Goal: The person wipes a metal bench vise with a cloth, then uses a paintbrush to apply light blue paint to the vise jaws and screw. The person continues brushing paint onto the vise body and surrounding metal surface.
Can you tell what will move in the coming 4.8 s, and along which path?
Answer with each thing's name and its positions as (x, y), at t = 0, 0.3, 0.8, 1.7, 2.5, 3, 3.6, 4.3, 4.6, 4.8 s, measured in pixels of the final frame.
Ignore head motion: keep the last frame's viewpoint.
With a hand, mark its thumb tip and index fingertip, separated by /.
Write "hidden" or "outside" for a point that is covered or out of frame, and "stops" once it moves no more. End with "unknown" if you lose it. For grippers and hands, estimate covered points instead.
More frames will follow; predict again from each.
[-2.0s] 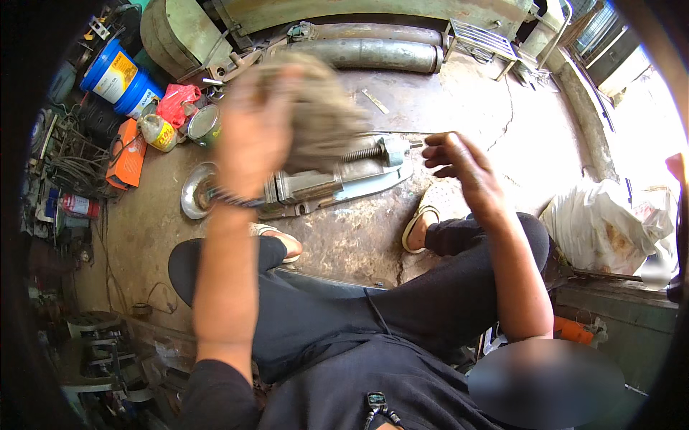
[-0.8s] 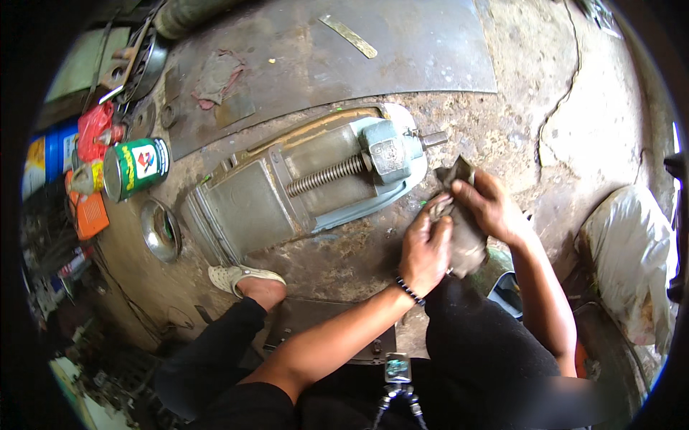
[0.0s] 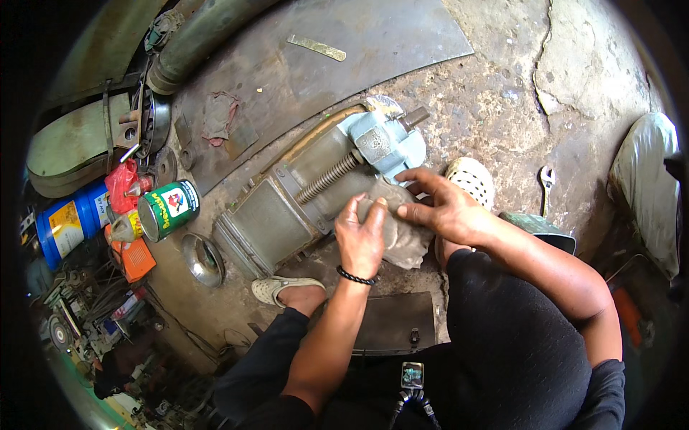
grey-brown wiping cloth: (398, 228) (385, 219) (375, 219) (367, 150) (370, 136) (364, 135) (370, 140) (370, 148) stops
left hand: (381, 197)/(371, 195) (355, 183)/(362, 174) (354, 178)/(356, 172) (382, 164)/(370, 144) (388, 151)/(373, 130) (377, 152)/(375, 129) (379, 163)/(386, 138) (381, 170)/(389, 144) stops
right hand: (397, 208)/(398, 182) (385, 212)/(381, 210) (377, 213)/(379, 231) (423, 187)/(428, 206) (424, 187)/(426, 203) (424, 189)/(422, 201) (424, 192)/(423, 202) (435, 195)/(427, 200) stops

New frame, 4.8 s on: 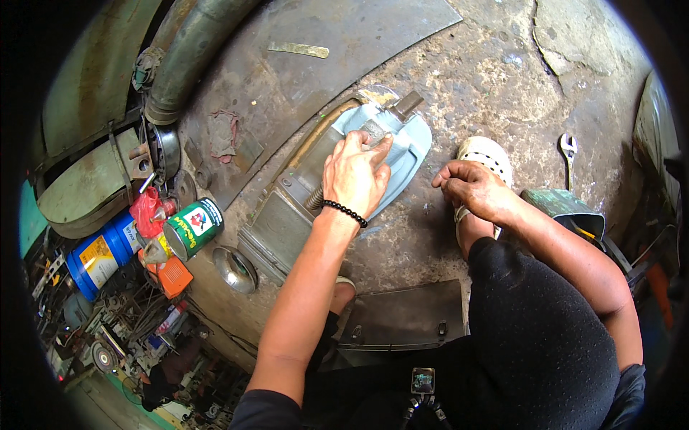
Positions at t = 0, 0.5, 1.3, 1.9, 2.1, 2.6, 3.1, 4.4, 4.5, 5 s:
grey-brown wiping cloth: (369, 144) (373, 144) (415, 228) (420, 224) (414, 214) (358, 202) (372, 144) (375, 169) (362, 168) (370, 178)
left hand: (381, 168)/(388, 141) (372, 170)/(386, 145) (381, 198)/(377, 175) (393, 207)/(385, 186) (403, 222)/(401, 193) (361, 183)/(356, 170) (365, 153)/(364, 130) (362, 172)/(374, 156) (357, 171)/(365, 154) (352, 181)/(363, 168)
right hand: (446, 184)/(438, 189) (450, 183)/(440, 185) (419, 214)/(411, 209) (425, 210)/(418, 205) (413, 204)/(404, 202) (420, 224)/(385, 197) (454, 196)/(434, 172) (461, 178)/(443, 159) (464, 176)/(446, 157) (465, 174)/(448, 157)

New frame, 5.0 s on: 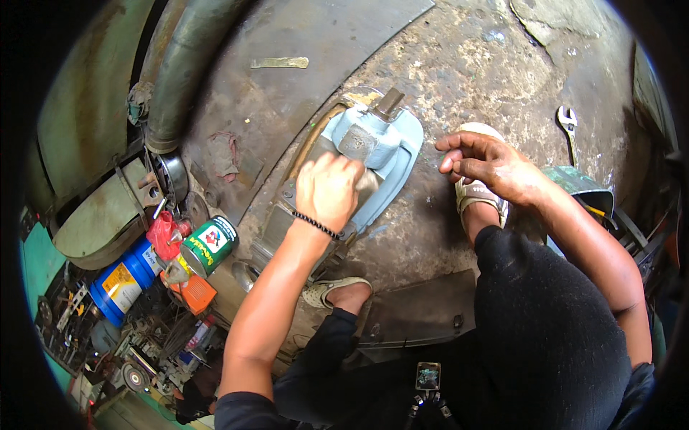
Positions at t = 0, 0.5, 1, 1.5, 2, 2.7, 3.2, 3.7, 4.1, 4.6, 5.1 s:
grey-brown wiping cloth: (364, 181) (438, 207) (501, 136) (482, 117) (427, 91) (410, 100) (419, 105) (409, 93) (421, 97) (425, 114) (416, 88)
left hand: (347, 186)/(355, 173) (397, 175)/(433, 166) (487, 136)/(482, 111) (448, 109)/(479, 97) (405, 104)/(443, 82) (395, 113)/(424, 84) (408, 117)/(433, 88) (403, 108)/(435, 91) (419, 111)/(446, 89) (420, 121)/(441, 103) (420, 104)/(435, 89)
right hand: (456, 166)/(438, 150) (439, 178)/(427, 167) (468, 106)/(475, 103) (453, 67)/(446, 78) (382, 78)/(386, 73) (363, 108)/(367, 107) (375, 110)/(375, 104) (364, 82)/(371, 81) (372, 108)/(377, 103) (376, 118)/(379, 108) (369, 85)/(379, 84)

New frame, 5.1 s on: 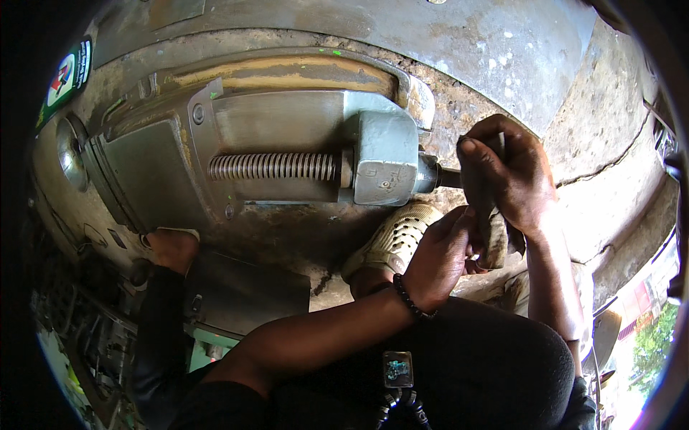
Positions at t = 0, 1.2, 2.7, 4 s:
grey-brown wiping cloth: (484, 210) (467, 233) (430, 247) (418, 243)
left hand: (463, 209)/(483, 214) (461, 224)/(477, 235) (435, 231)/(454, 228) (411, 212)/(431, 221)
right hand: (465, 141)/(465, 143) (451, 184)/(443, 169) (445, 203)/(437, 170) (442, 196)/(436, 159)

